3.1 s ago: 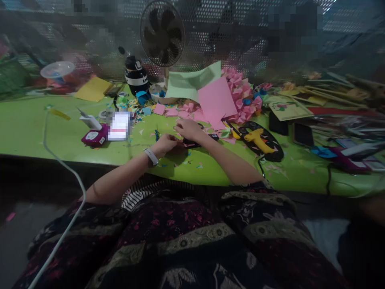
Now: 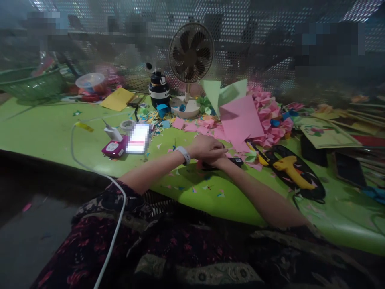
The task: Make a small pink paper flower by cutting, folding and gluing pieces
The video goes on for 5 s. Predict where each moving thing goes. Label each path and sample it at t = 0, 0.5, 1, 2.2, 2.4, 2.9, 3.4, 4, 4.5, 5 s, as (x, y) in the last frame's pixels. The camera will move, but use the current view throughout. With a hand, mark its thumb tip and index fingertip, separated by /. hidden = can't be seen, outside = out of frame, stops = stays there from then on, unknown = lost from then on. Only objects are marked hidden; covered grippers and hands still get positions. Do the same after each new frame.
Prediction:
small folded pink paper flower: hidden (201, 146) (201, 163) (194, 144) (194, 144) (200, 143) (194, 135) (194, 136) (195, 136) (187, 131)
left hand: (224, 150)/(218, 153) (206, 149)/(202, 148) (203, 169)/(204, 163) (196, 148)/(194, 144) (195, 143)/(192, 140) (199, 140)/(197, 142) (196, 135)/(193, 139) (196, 136)/(194, 140) (196, 135)/(191, 141) (189, 130)/(184, 135)

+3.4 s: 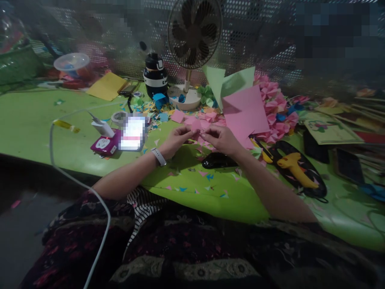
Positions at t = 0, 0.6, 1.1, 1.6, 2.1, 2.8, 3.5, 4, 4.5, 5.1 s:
small folded pink paper flower: (197, 130) (197, 131) (198, 131) (189, 125) (189, 127) (199, 127) stops
left hand: (199, 131)/(195, 135) (199, 132)/(196, 136) (200, 131)/(193, 137) (191, 124)/(185, 129) (192, 130)/(188, 127) (194, 132)/(195, 122) (192, 132)/(196, 121) (192, 128)/(195, 120) (189, 122)/(194, 123) (189, 126)/(194, 122)
right hand: (200, 135)/(202, 139) (199, 137)/(203, 140) (199, 137)/(201, 139) (218, 124)/(220, 126) (216, 135)/(217, 137) (204, 136)/(201, 130) (203, 135)/(201, 131) (205, 131)/(201, 129) stops

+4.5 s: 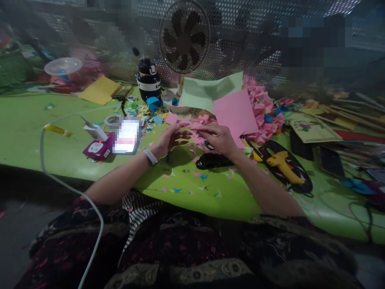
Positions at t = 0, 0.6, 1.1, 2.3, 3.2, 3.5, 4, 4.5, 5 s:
small folded pink paper flower: (193, 128) (192, 129) (191, 130) (194, 127) (196, 136) stops
left hand: (182, 125)/(187, 126) (182, 128)/(187, 124) (182, 130)/(187, 125) (186, 133)/(188, 128) (189, 139)/(194, 133) (188, 138)/(192, 133) (191, 135)/(191, 136) (187, 139)/(189, 140) (186, 139)/(189, 138)
right hand: (198, 132)/(192, 130) (199, 132)/(194, 130) (200, 132)/(194, 131) (203, 128)/(200, 120) (202, 137)/(195, 137) (201, 137)/(193, 136) (195, 136)/(195, 137) (197, 139)/(197, 143) (196, 138)/(195, 140)

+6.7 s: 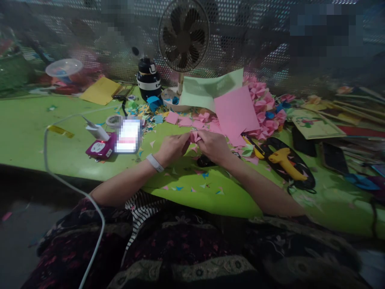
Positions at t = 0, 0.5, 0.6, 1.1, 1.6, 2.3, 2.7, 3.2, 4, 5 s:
small folded pink paper flower: (194, 137) (195, 138) (194, 136) (194, 135) (193, 138) (195, 132) (194, 131) stops
left hand: (189, 139)/(189, 141) (190, 141)/(192, 138) (189, 140)/(191, 138) (188, 137)/(188, 136) (191, 142)/(191, 140) (189, 134)/(189, 136) (188, 135)/(188, 137) (187, 131)/(188, 132) (184, 130)/(191, 126) (186, 132)/(190, 128)
right hand: (198, 137)/(197, 140) (198, 138)/(194, 141) (198, 139)/(193, 141) (198, 138)/(194, 142) (196, 144)/(191, 145) (197, 136)/(194, 140) (198, 136)/(193, 137) (198, 136)/(193, 132) (198, 134)/(197, 126) (199, 130)/(197, 127)

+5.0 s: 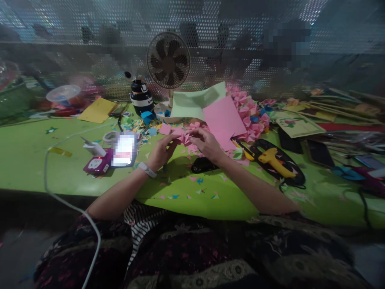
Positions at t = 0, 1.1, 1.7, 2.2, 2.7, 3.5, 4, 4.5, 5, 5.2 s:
left hand: (178, 142)/(181, 138) (178, 140)/(179, 141) (178, 143)/(182, 139) (180, 144)/(184, 139) (185, 146)/(187, 140) (182, 147)/(185, 141) (180, 144)/(182, 144) (179, 146)/(183, 146) (182, 145)/(180, 147) (182, 146)/(181, 147)
right hand: (189, 139)/(187, 136) (187, 140)/(186, 138) (189, 143)/(186, 143) (191, 140)/(186, 139) (191, 141)/(187, 140) (190, 143)/(186, 142) (189, 143)/(186, 142) (188, 145)/(188, 146) (187, 144)/(186, 145) (187, 145)/(185, 147)

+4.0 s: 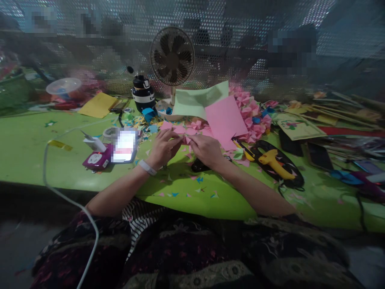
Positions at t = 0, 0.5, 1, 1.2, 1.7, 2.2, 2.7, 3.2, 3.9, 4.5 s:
small folded pink paper flower: (185, 139) (185, 142) (185, 143) (185, 143) (186, 143) (186, 135) (184, 136) (176, 137) (181, 147) (183, 146)
left hand: (182, 142)/(183, 142) (180, 144)/(184, 144) (183, 143)/(182, 145) (183, 144)/(182, 145) (182, 146)/(184, 144) (178, 137)/(180, 127) (179, 135)/(182, 131) (178, 139)/(175, 141) (178, 145)/(175, 148) (178, 144)/(175, 147)
right hand: (190, 141)/(187, 140) (189, 143)/(189, 144) (188, 142)/(187, 144) (188, 143)/(186, 145) (187, 144)/(182, 148) (191, 138)/(188, 140) (190, 138)/(187, 142) (201, 132)/(200, 134) (202, 139)/(203, 142) (199, 140)/(199, 142)

